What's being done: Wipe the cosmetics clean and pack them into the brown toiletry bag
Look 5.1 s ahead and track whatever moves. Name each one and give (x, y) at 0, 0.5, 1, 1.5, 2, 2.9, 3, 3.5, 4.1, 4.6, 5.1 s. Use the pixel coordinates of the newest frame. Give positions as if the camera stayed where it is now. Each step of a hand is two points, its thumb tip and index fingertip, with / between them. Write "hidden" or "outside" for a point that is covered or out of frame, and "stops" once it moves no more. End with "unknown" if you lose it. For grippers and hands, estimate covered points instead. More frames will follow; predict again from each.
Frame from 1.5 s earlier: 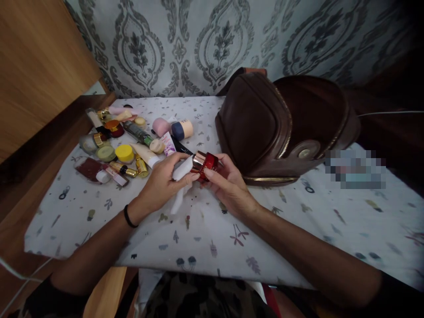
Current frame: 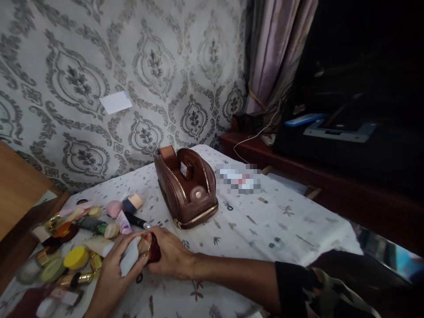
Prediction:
red glass bottle with rose-gold cap: (150, 247) (160, 239) (170, 234) (166, 240) (168, 235) (181, 173) (182, 169) hidden hidden hidden hidden
white cleaning wipe: (130, 256) (135, 245) (144, 235) (139, 250) (137, 251) (134, 254) stops
left hand: (145, 251)/(142, 236) (151, 241)/(151, 223) (162, 237)/(161, 223) (147, 256)/(150, 227) (168, 241)/(170, 222) unknown
right hand: (146, 269)/(144, 243) (152, 259)/(151, 236) (162, 251)/(159, 225) (163, 256)/(159, 229) (164, 255)/(161, 224) (195, 212)/(184, 201) (194, 212)/(183, 201) (195, 214)/(185, 204) (196, 214)/(185, 209) stops

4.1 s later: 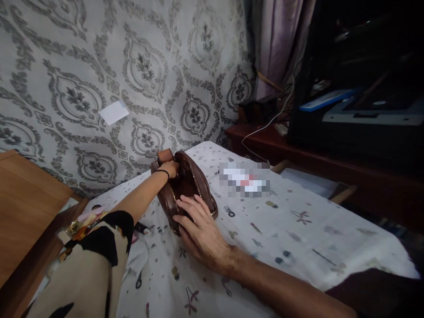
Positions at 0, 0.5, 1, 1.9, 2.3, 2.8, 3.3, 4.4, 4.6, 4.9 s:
frosted cream jar with gold lid: (53, 268) (53, 268) (53, 268) (53, 268) (53, 268) (53, 268) (53, 268) (43, 252) (93, 248) (135, 258)
right hand: (183, 225)/(172, 220) (183, 225)/(172, 220) (183, 225)/(173, 222) (183, 226)/(173, 224) (183, 226)/(173, 223) (182, 225)/(172, 222) (172, 241)/(162, 244) (133, 267)/(128, 264) (133, 271)/(133, 241) (134, 274)/(135, 241)

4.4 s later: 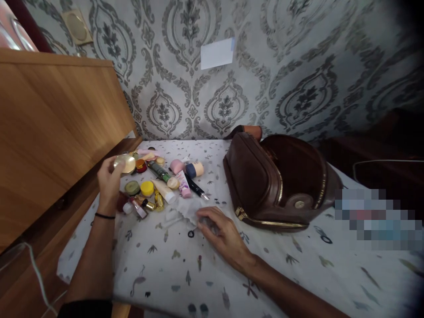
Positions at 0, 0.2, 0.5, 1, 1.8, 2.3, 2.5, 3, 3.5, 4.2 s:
white cleaning wipe: (185, 214) (185, 214) (186, 214) (188, 215) (211, 219) (204, 213) (203, 216) (214, 227) (210, 222) (188, 201)
frosted cream jar with gold lid: (125, 163) (179, 186) (210, 217) (207, 216) (210, 219) (212, 221) (213, 222) hidden hidden (201, 225)
left hand: (125, 161)/(123, 157) (176, 182)/(177, 174) (208, 209)/(207, 200) (193, 220)/(192, 214) (212, 217)/(210, 220) (203, 211)/(203, 213) (202, 214)/(203, 216) (211, 228)/(216, 231) (212, 225)/(218, 216) (196, 202)/(197, 199)
right hand: (200, 222)/(195, 216) (198, 225)/(202, 199) (197, 228)/(203, 200) (201, 224)/(205, 205) (202, 229)/(201, 212) (202, 232)/(203, 207) (202, 232)/(203, 211) (210, 228)/(211, 219) (209, 229)/(209, 217) (200, 238)/(199, 211)

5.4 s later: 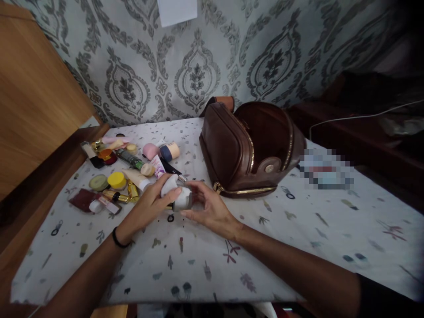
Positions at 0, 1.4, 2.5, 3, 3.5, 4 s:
white cleaning wipe: (170, 186) (171, 184) (182, 197) (186, 195) (179, 186) (171, 189)
frosted cream jar with gold lid: (180, 199) (176, 202) (194, 196) (196, 196) (193, 194) (187, 198)
left hand: (180, 187)/(181, 180) (175, 182)/(178, 194) (185, 203)/(196, 178) (188, 203)/(194, 177) (183, 190)/(186, 173) (176, 186)/(187, 189)
right hand: (178, 213)/(182, 186) (180, 215)/(177, 185) (181, 207)/(186, 185) (185, 205)/(186, 187) (181, 204)/(187, 181) (179, 219)/(181, 181)

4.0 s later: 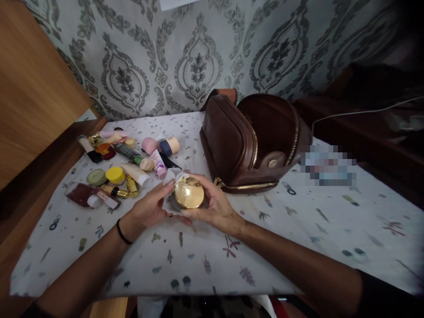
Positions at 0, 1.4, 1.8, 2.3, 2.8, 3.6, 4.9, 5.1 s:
white cleaning wipe: (171, 184) (174, 182) (169, 180) (175, 186) (166, 182) (166, 182) (163, 180) (158, 178)
frosted cream jar with gold lid: (187, 193) (186, 189) (183, 188) (185, 188) (179, 188) (177, 196) (170, 203) (175, 195)
left hand: (176, 181)/(187, 184) (182, 181)/(185, 169) (175, 176)/(183, 169) (182, 182)/(190, 172) (173, 174)/(178, 171) (176, 178)/(182, 173) (173, 175)/(179, 177) (169, 172)/(174, 175)
right hand: (179, 214)/(181, 176) (179, 199)/(185, 180) (182, 195)/(185, 183) (181, 197)/(185, 184) (178, 203)/(186, 173) (178, 209)/(180, 183) (182, 210)/(171, 191) (177, 211)/(180, 180)

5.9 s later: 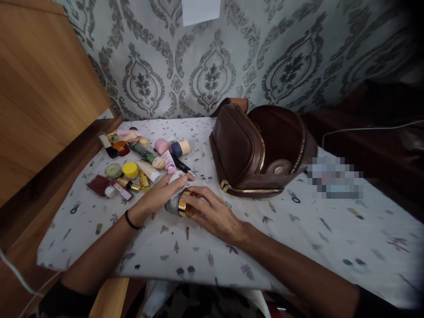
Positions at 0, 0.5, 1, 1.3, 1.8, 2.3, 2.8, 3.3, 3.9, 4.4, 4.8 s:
white cleaning wipe: (176, 181) (177, 184) (172, 214) (178, 203) (183, 180) (181, 177) (186, 192) (190, 192) (194, 192) stops
frosted cream jar with gold lid: (178, 202) (178, 205) (185, 201) (192, 187) (198, 182) (199, 177) (205, 174) (203, 187) (214, 130) hidden hidden
left hand: (188, 175)/(193, 178) (185, 172)/(196, 186) (177, 170)/(199, 199) (172, 163)/(201, 187) (189, 185)/(193, 158) (188, 181)/(183, 154) (195, 183)/(192, 198) (193, 196)/(205, 171) (226, 142)/(215, 112) unknown
right hand: (191, 210)/(178, 199) (191, 216)/(182, 201) (191, 223)/(190, 186) (195, 203)/(201, 175) (201, 186)/(199, 178) (208, 178)/(200, 181) (200, 186)/(213, 173) (197, 197)/(205, 175) (217, 207)/(217, 184) (205, 217)/(202, 206) (205, 218)/(203, 209)

